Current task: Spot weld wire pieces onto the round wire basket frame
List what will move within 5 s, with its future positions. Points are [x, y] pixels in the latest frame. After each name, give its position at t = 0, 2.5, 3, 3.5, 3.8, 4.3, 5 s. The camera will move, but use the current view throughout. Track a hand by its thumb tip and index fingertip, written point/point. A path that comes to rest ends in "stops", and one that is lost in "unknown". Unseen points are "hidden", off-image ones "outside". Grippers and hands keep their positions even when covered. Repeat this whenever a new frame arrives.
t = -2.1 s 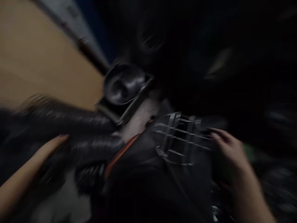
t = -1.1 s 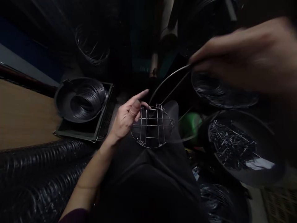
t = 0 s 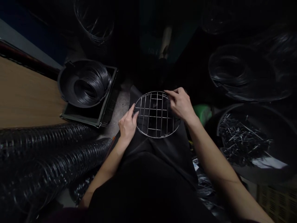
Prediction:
round wire basket frame: [157, 115] [155, 111] [152, 112] [149, 114] [150, 116] [159, 113] [158, 114]
thin wire ring: [157, 115] [154, 111] [152, 113] [149, 115] [149, 117] hidden hidden
thin wire ring: hidden hidden hidden hidden [151, 111] [158, 115] [158, 115]
left hand: [137, 112]/[134, 103] [95, 97]/[93, 95] [98, 98]/[95, 97] [48, 88]/[49, 88] [115, 94]/[117, 94] [142, 98]/[145, 93] [146, 98]/[147, 94]
right hand: [169, 95]/[163, 90] [151, 128]/[147, 131] unknown

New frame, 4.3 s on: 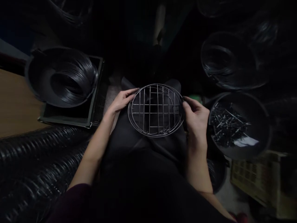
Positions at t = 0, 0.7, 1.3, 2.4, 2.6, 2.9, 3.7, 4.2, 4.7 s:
round wire basket frame: [157, 110] [156, 109] [157, 111] [157, 110] [162, 114] [162, 113] [162, 109] [165, 103] [168, 98]
left hand: [137, 94]/[139, 88] [141, 93]/[142, 88] [142, 96]/[143, 90] [142, 94]/[146, 88] [142, 96]/[146, 90] [142, 97]/[145, 90] [156, 87]/[158, 80] unknown
right hand: [182, 102]/[181, 97] [174, 117]/[173, 110] [158, 135]/[174, 118] [176, 118]/[177, 109] [175, 121]/[179, 115] [164, 136]/[173, 123] [228, 122]/[224, 120] [216, 115]/[215, 114] [212, 111]/[213, 118]

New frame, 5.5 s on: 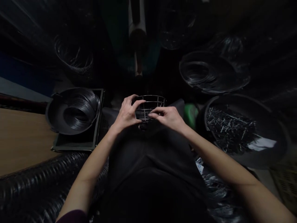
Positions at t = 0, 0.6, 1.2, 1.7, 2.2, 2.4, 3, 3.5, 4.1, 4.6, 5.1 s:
round wire basket frame: [149, 109] [143, 97] [143, 84] [142, 85] [139, 82] [139, 81] [137, 79] [133, 93] [144, 91] [140, 87] [138, 84]
short wire pieces: [149, 113] [142, 98] [142, 84] [142, 83] [141, 78] [141, 78] [167, 79] [166, 105] [144, 88] [141, 80] [141, 77]
left hand: [143, 118]/[144, 101] [138, 107]/[135, 88] [136, 97]/[134, 77] [135, 95]/[133, 75] [136, 89]/[128, 63] [138, 88]/[127, 60] [129, 87]/[113, 63] [129, 103]/[115, 80] [139, 100]/[136, 84] [138, 93]/[134, 76] [136, 88]/[132, 71]
right hand: [149, 116]/[149, 115] [144, 106]/[139, 102] [145, 93]/[141, 93] [144, 91]/[139, 91] [149, 82]/[148, 82] [147, 80]/[146, 81] [173, 74]/[165, 80] [164, 113]/[164, 103] [146, 98]/[142, 94] [144, 89]/[140, 88] [147, 82]/[146, 82]

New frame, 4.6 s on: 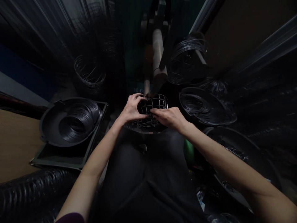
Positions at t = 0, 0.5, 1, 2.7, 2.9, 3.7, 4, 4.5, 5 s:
round wire basket frame: [150, 111] [148, 108] [148, 102] [143, 95] [148, 108] [150, 120] [152, 114] [150, 110] [149, 106]
short wire pieces: [152, 105] [152, 103] [153, 98] hidden hidden hidden hidden hidden hidden
short wire pieces: hidden hidden hidden [208, 152] [216, 156] [151, 119] [152, 111] [151, 106] [154, 102]
left hand: [147, 116]/[147, 101] [146, 111]/[145, 97] [147, 102]/[145, 84] [135, 113]/[125, 90] [136, 116]/[122, 93] [144, 129]/[145, 113] [146, 122]/[146, 107] [145, 117]/[145, 101] [146, 111]/[143, 95]
right hand: [154, 114]/[150, 112] [157, 108]/[156, 107] [156, 98]/[155, 97] [207, 150]/[209, 153] [210, 147]/[217, 156] [154, 128]/[149, 121] [154, 119]/[150, 116] [153, 114]/[149, 111] [158, 106]/[158, 106]

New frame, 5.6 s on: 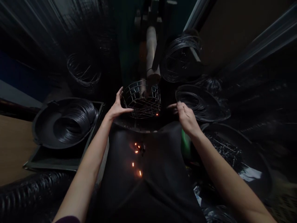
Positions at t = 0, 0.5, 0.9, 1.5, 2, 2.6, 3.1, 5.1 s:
round wire basket frame: [142, 100] [139, 108] [145, 115] [148, 112] [147, 109] [145, 106] [143, 100] [150, 125]
short wire pieces: [170, 107] [165, 128] [146, 116] [148, 108] [148, 104] [150, 100] [149, 95] hidden
left hand: [134, 110]/[125, 87] [132, 117]/[119, 96] [138, 125]/[139, 109] [142, 121]/[142, 104] [141, 117]/[141, 100] [141, 108]/[140, 90] [142, 103]/[139, 80] [144, 132]/[143, 114]
right hand: [175, 103]/[167, 108] [165, 134]/[163, 128] [146, 118]/[145, 116] [151, 117]/[147, 114] [150, 112]/[147, 109] [153, 103]/[152, 103] [153, 96]/[152, 94] unknown

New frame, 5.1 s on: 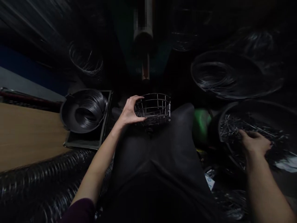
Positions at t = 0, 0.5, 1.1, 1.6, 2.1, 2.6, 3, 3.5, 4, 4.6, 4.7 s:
round wire basket frame: [153, 109] [154, 104] [148, 100] [148, 97] [147, 92] [144, 87] [144, 82] [138, 83] [144, 104] [147, 96] [147, 95]
short wire pieces: hidden [180, 121] [147, 103] [148, 96] [147, 88] [147, 81] [149, 76] [175, 129] [147, 108] [148, 92] [148, 91]
left hand: [146, 117]/[143, 98] [148, 114]/[147, 98] [142, 112]/[140, 95] [143, 106]/[141, 89] [142, 99]/[140, 81] [142, 91]/[138, 74] [141, 82]/[137, 65] [131, 96]/[120, 79] [140, 112]/[140, 102] [142, 104]/[141, 87] [142, 102]/[142, 86]

